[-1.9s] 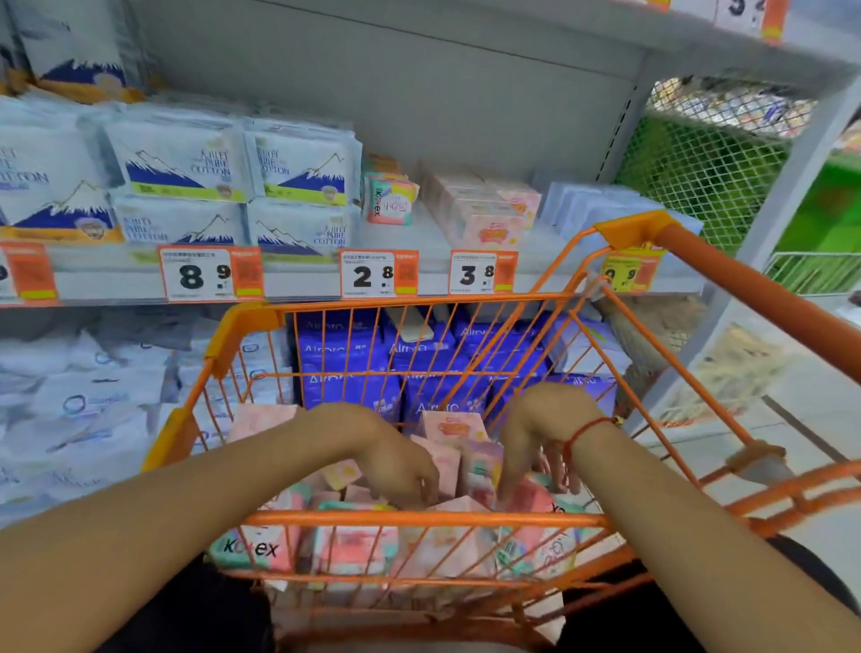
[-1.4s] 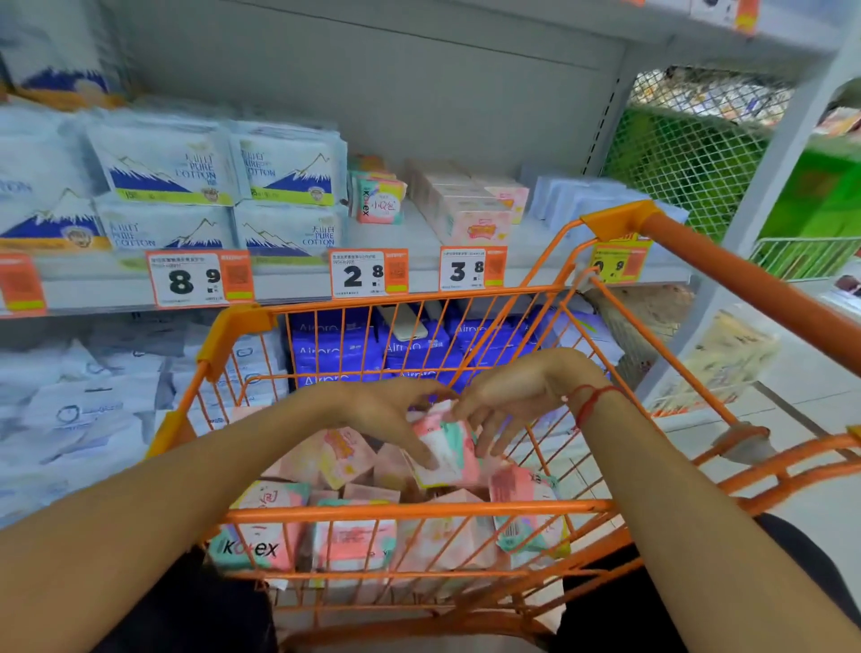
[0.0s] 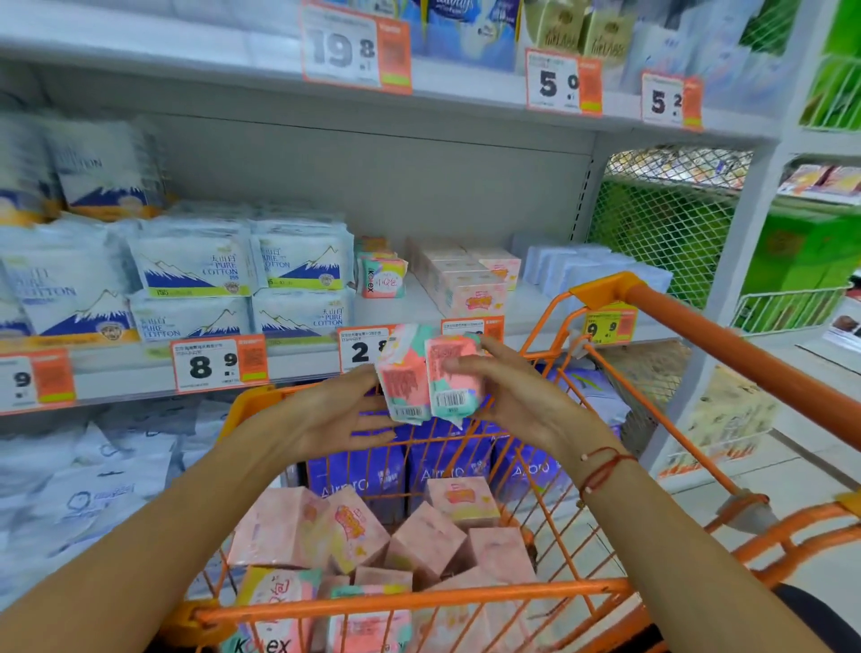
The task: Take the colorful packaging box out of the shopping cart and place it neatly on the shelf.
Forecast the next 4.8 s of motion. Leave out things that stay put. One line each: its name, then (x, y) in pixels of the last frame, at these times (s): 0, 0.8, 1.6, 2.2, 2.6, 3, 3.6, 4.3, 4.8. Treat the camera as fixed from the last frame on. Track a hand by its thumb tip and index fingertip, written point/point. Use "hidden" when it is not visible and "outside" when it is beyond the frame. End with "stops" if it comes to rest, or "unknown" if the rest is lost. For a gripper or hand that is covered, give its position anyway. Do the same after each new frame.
colorful Kotex pack: (404, 377) (366, 330) (353, 340) (357, 348) (344, 299) (402, 258) (400, 303) (397, 294) (397, 294)
colorful Kotex pack: (453, 374) (450, 274) (389, 287) (385, 283) (387, 279) stops
left hand: (397, 366)/(411, 382) (358, 326)/(343, 314) (345, 336)/(331, 318) (348, 341)/(335, 323) (333, 290)/(328, 280) (395, 259)/(381, 224) (380, 287)/(388, 275) (355, 391)/(361, 386) unknown
right hand: (439, 370)/(438, 346) (466, 268)/(444, 270) (392, 299)/(383, 271) (389, 293)/(382, 254) (362, 232)/(359, 263) (410, 267)/(412, 244) (401, 304)/(406, 278) (395, 356)/(398, 343) (400, 540)/(391, 551)

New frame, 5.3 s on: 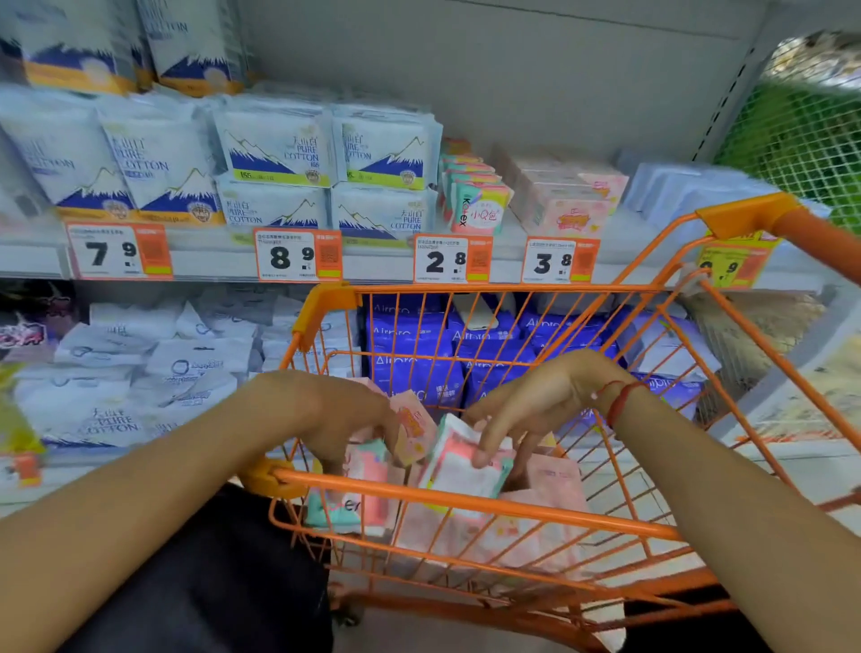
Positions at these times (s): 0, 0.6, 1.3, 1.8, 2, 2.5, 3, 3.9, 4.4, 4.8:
colorful Kotex pack: (350, 487) (410, 341) (391, 308) (410, 281) (426, 270) (483, 182) (498, 216) (489, 164) (490, 227) (492, 222)
colorful Kotex pack: (464, 464) (481, 304) (456, 258) (498, 231) (506, 225) (565, 135) (571, 140) (600, 126) (579, 122) (572, 135)
left hand: (342, 489)/(384, 456) (422, 338)/(411, 321) (396, 284)/(382, 278) (389, 287)/(395, 285) (410, 271)/(408, 271) (478, 170)/(482, 127) (500, 207)/(500, 181) (482, 175)/(499, 111) (499, 225)/(511, 190) (511, 210)/(509, 177)
right hand: (476, 464)/(459, 460) (491, 277)/(471, 303) (460, 283)/(465, 227) (494, 243)/(495, 230) (502, 243)/(505, 227) (548, 155)/(579, 125) (556, 159)/(582, 124) (582, 132)/(586, 132) (565, 131)/(585, 119) (561, 144)/(577, 133)

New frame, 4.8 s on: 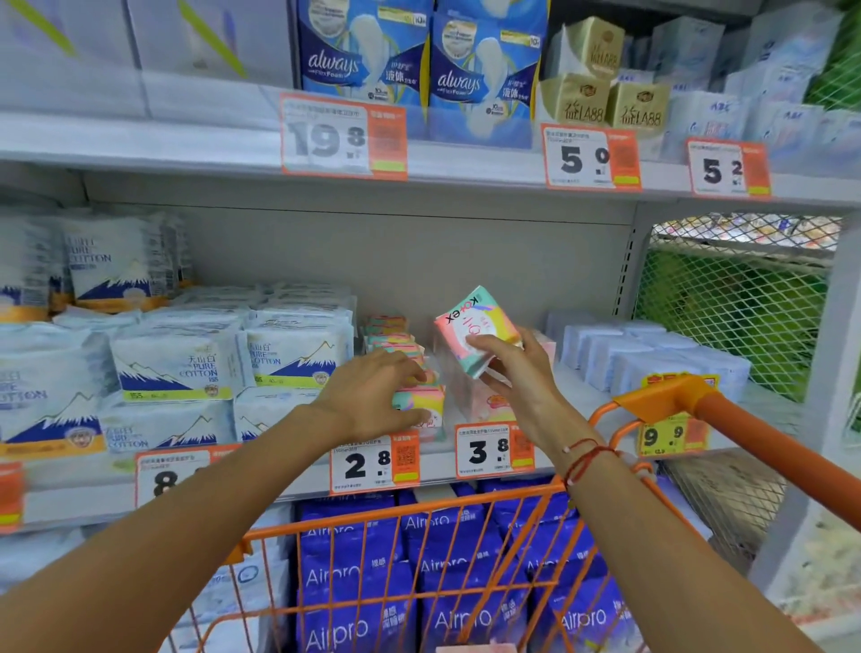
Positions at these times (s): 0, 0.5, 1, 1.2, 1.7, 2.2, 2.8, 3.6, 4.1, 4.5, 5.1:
colorful Kotex pack: (478, 330) (454, 313) (406, 309) (402, 308) (401, 314) (392, 307) stops
pink box: outside outside outside outside outside outside outside outside (313, 568) (313, 461) (322, 494)
pink box: outside outside outside outside outside outside outside outside (455, 482) (433, 457) (353, 421)
left hand: (432, 401)/(429, 365) (418, 297)/(424, 244) (393, 284)/(397, 272) (381, 288)/(393, 284) (367, 301)/(371, 301) (385, 276)/(392, 263) (327, 536)/(346, 537) outside/(329, 605) (351, 587)/(346, 474) (356, 454)/(353, 441) (330, 418)/(383, 449)
right hand: (468, 338)/(486, 323) (440, 314)/(460, 297) (398, 305)/(411, 279) (395, 308)/(407, 283) (405, 313)/(411, 286) (425, 330)/(415, 322) (398, 590)/(392, 590) outside/(419, 622) (451, 415)/(426, 419) (452, 390)/(413, 422) (320, 490)/(339, 399)

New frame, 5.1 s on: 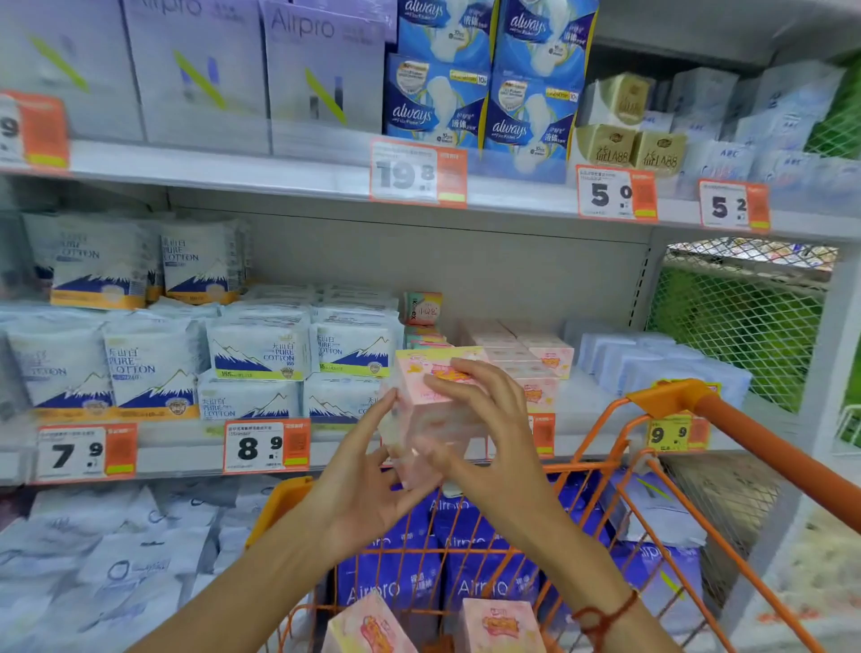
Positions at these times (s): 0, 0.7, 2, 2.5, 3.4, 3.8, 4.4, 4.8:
pink box: (410, 444) (405, 403) (510, 320) (508, 322) (534, 314) (565, 321) (587, 387) (581, 385)
pink box: (441, 390) (448, 384) (582, 357) (557, 369) (564, 357) stops
left hand: (405, 394)/(437, 424) (398, 379)/(416, 391) (502, 309)/(494, 314) (501, 305)/(489, 313) (505, 294)/(530, 311) (535, 313)/(539, 311) (550, 347)/(555, 335) (525, 383)/(543, 361)
right hand: (412, 440)/(419, 378) (439, 413)/(454, 335) (577, 343)/(581, 354) (559, 360)/(562, 369) (556, 304)/(539, 330) (574, 322)/(564, 319) (599, 397)/(586, 369) (583, 390)/(567, 363)

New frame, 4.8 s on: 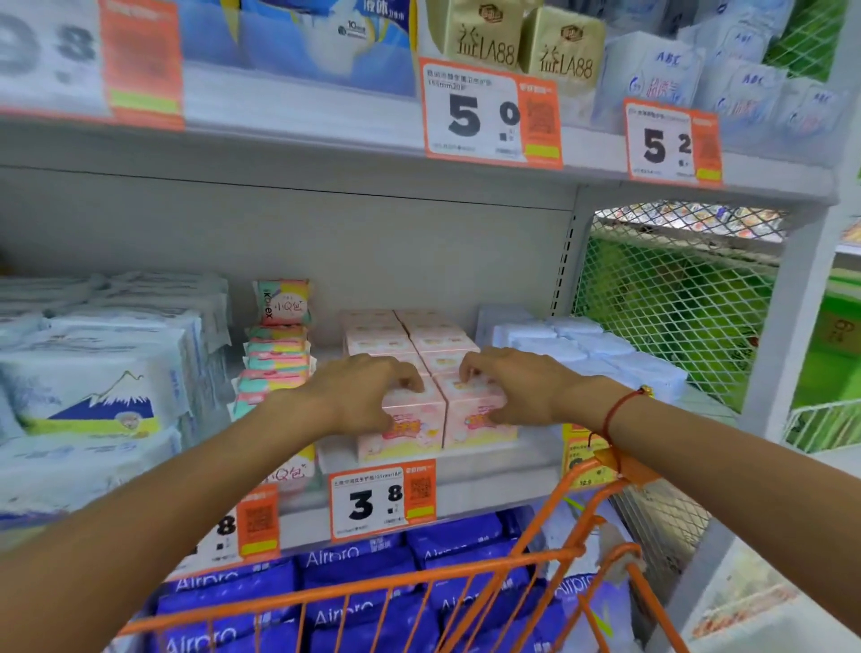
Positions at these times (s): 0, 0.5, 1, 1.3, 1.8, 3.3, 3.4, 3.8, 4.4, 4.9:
pink box: hidden hidden outside outside outside outside (140, 587) (303, 316) (376, 307) (381, 298)
pink box: hidden hidden outside outside outside hidden (427, 507) (455, 325) (423, 307) (424, 299)
left hand: (398, 414)/(427, 376) (402, 418)/(420, 363) (310, 602)/(309, 613) outside outside outside/(220, 636) (132, 611)/(237, 526) (300, 321)/(314, 277) (362, 301)/(367, 267) (364, 300)/(380, 269)
right hand: (482, 413)/(463, 375) (474, 412)/(458, 364) (367, 600)/(346, 614) outside outside unknown

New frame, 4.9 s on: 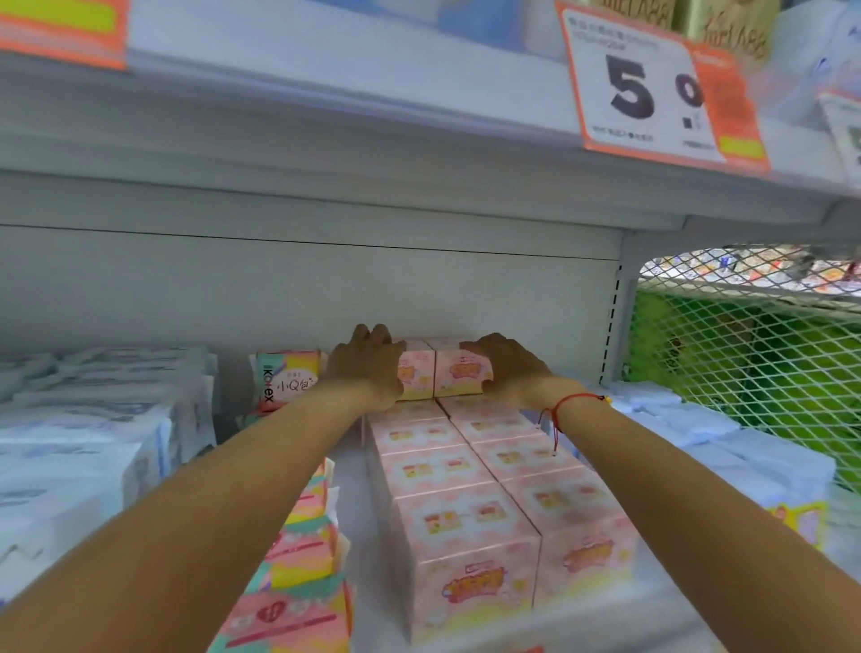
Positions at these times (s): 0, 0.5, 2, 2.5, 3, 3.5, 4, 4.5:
pink box: (410, 369) (408, 367) (379, 406) stops
pink box: (463, 368) (460, 364) (464, 403) stops
left hand: (390, 373)/(406, 332) (381, 369)/(406, 337) outside unknown
right hand: (485, 384)/(461, 340) (485, 394)/(452, 359) outside unknown

